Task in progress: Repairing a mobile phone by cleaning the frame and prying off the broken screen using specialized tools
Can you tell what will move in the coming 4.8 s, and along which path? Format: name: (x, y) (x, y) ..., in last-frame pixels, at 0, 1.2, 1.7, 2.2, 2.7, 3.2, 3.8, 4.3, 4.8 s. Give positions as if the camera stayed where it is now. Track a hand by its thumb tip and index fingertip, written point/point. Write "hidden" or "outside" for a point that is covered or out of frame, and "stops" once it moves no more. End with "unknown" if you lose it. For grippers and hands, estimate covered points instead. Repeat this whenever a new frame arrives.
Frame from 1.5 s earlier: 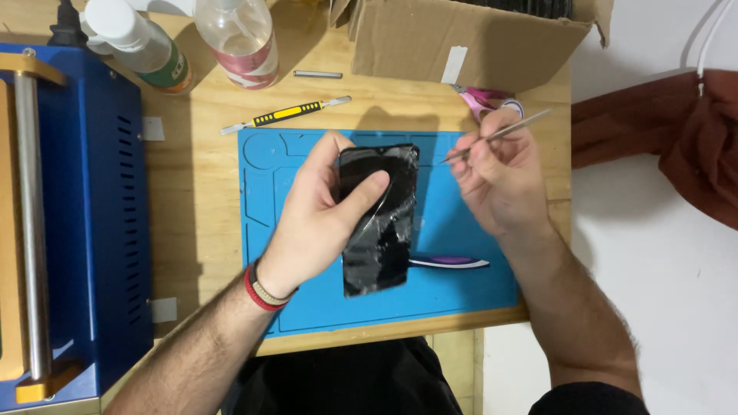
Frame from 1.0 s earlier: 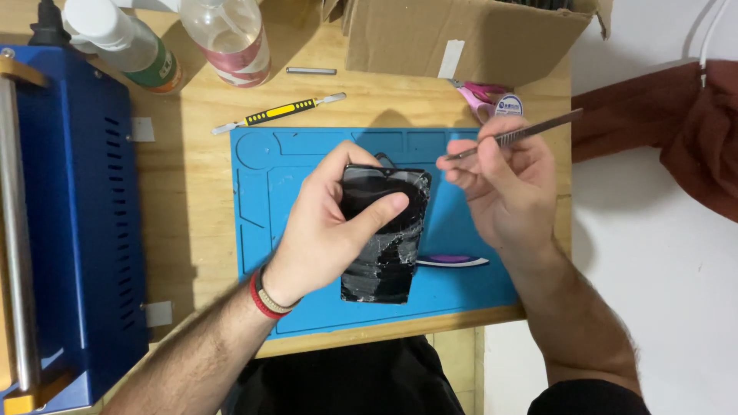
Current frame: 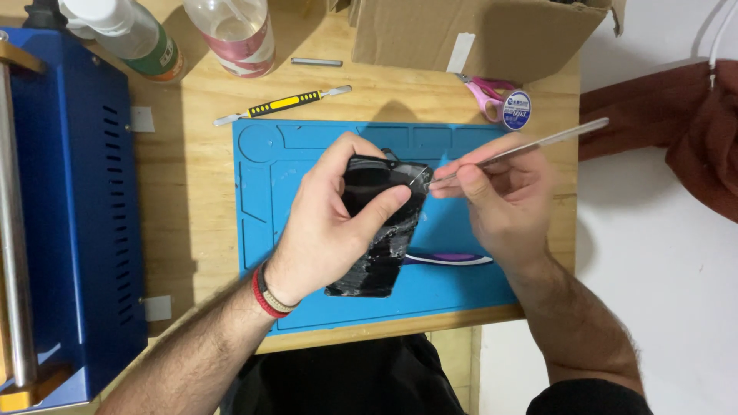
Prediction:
silver metal scalpel: (517, 151) (503, 144) (495, 143) (505, 146) (491, 141) (501, 143) (496, 143) (530, 159) (535, 156)
left hand: (406, 189)/(383, 179) (404, 192)/(387, 186) (404, 194)/(385, 185) (403, 188)/(382, 180) (405, 193)/(386, 184) (401, 189)/(380, 181) (400, 183)/(374, 176) (396, 180)/(369, 172) (394, 178)/(369, 169)
right hand: (466, 163)/(467, 162) (446, 174)/(447, 173) (444, 181)/(448, 179) (453, 166)/(456, 165) (444, 176)/(445, 175) (449, 164)/(451, 166) (448, 175)/(451, 171) (468, 178)/(474, 170) (461, 179)/(473, 174)

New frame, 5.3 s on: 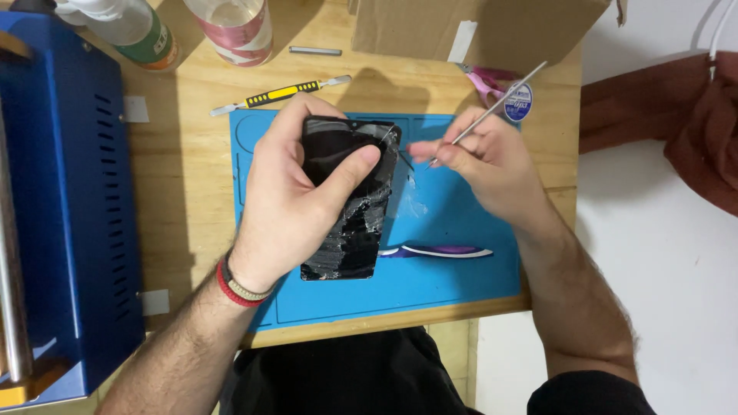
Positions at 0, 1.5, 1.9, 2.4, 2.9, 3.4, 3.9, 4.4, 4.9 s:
cracked black phone screen: (346, 199) (371, 325) (358, 200) (356, 195) (354, 197) (353, 208) (350, 206) (354, 195) (354, 196)
silver metal scalpel: (488, 114) (495, 165) (532, 123) (493, 163) (487, 156) (478, 161) (468, 169) (482, 163) (474, 165)
left hand: (374, 150)/(344, 139) (435, 311)/(441, 283) (378, 147)/(370, 139) (374, 142)/(369, 138) (378, 147)/(370, 148) (391, 162)/(387, 156) (390, 164)/(384, 155) (365, 139)/(360, 130) (368, 142)/(360, 138)
right hand: (434, 148)/(445, 148) (453, 146)/(444, 144) (492, 129)/(473, 117) (448, 173)/(457, 164) (444, 168)/(454, 162) (438, 184)/(447, 177) (433, 200)/(441, 194) (438, 170)/(447, 166) (429, 175)/(438, 168)

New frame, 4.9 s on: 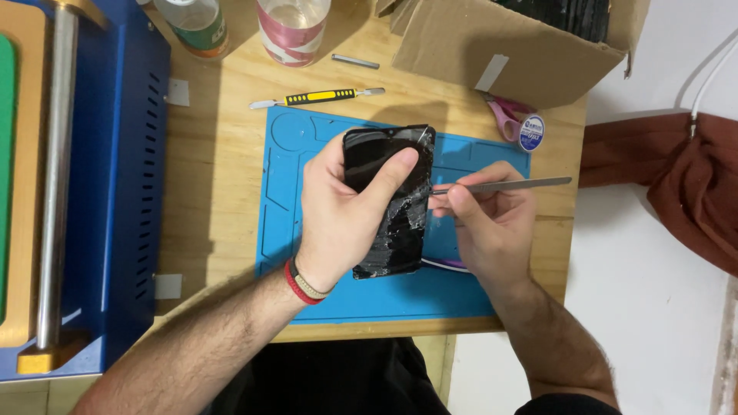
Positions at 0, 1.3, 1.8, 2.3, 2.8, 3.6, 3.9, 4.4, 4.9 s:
cracked black phone screen: (389, 203) (385, 206) (387, 205) (388, 203) (387, 194) (387, 229) (374, 260) (375, 270) (374, 270)
silver metal scalpel: (498, 187) (488, 198) (477, 192) (470, 193) (473, 189) (435, 338) (410, 338) (413, 342) (420, 329)
left hand: (409, 154)/(401, 149) (400, 148)/(388, 154) (409, 153)/(403, 149) (406, 151)/(398, 148) (397, 141)/(390, 135) (338, 225)/(336, 253) (323, 268)/(342, 277) (325, 278)/(337, 287) (324, 275)/(353, 276)
right hand: (455, 192)/(463, 186) (446, 199)/(451, 201) (442, 201)/(444, 198) (433, 203)/(433, 203) (436, 201)/(437, 199) (423, 313)/(424, 307) (403, 321)/(391, 319) (413, 328)/(398, 322) (413, 304)/(405, 309)

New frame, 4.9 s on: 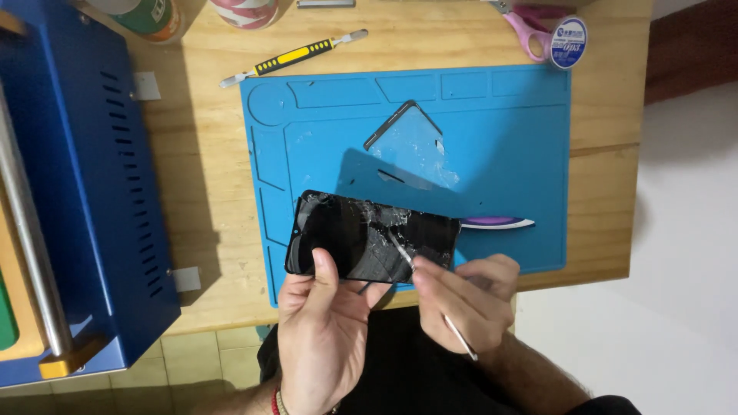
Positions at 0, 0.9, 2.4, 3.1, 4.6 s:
cracked black phone screen: (372, 239) (355, 239) (356, 244) (361, 243) (361, 157)
silver metal scalpel: (434, 296) (428, 283) (436, 267) (436, 288) (475, 113)
left hand: (319, 250)/(349, 247) (303, 255)/(326, 244) (302, 254)/(326, 239) (307, 253)/(330, 252) (377, 130)/(344, 167)
right hand: (424, 270)/(415, 276) (416, 264)/(414, 265) (417, 246)/(415, 245) (412, 254)/(411, 257) (445, 130)/(459, 117)

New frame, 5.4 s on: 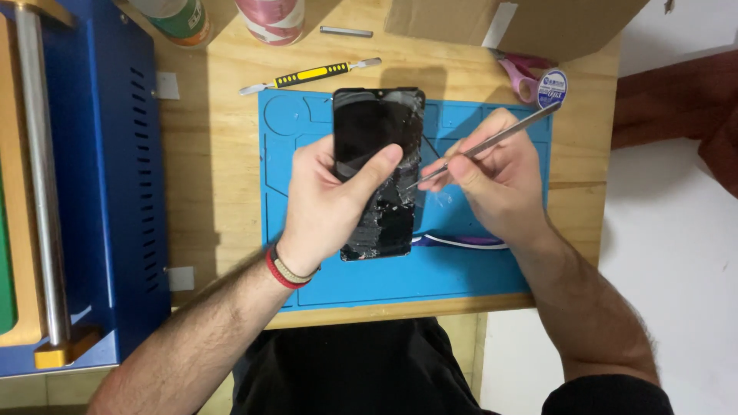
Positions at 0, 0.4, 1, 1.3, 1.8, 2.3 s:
cracked black phone screen: (378, 174) (375, 174) (364, 167) (373, 175) (373, 167) (371, 163)
silver metal scalpel: (483, 145) (479, 145) (468, 154) (467, 149) (484, 141) (449, 262)
left hand: (393, 150)/(365, 178) (389, 147)/(361, 178) (382, 141)/(353, 173) (390, 148)/(364, 179) (384, 148)/(379, 155) (346, 154)/(373, 146)
right hand: (450, 160)/(462, 154) (445, 164)/(453, 160) (439, 174)/(443, 175) (436, 169)/(439, 170) (456, 161)/(457, 158) (431, 239)/(428, 229)

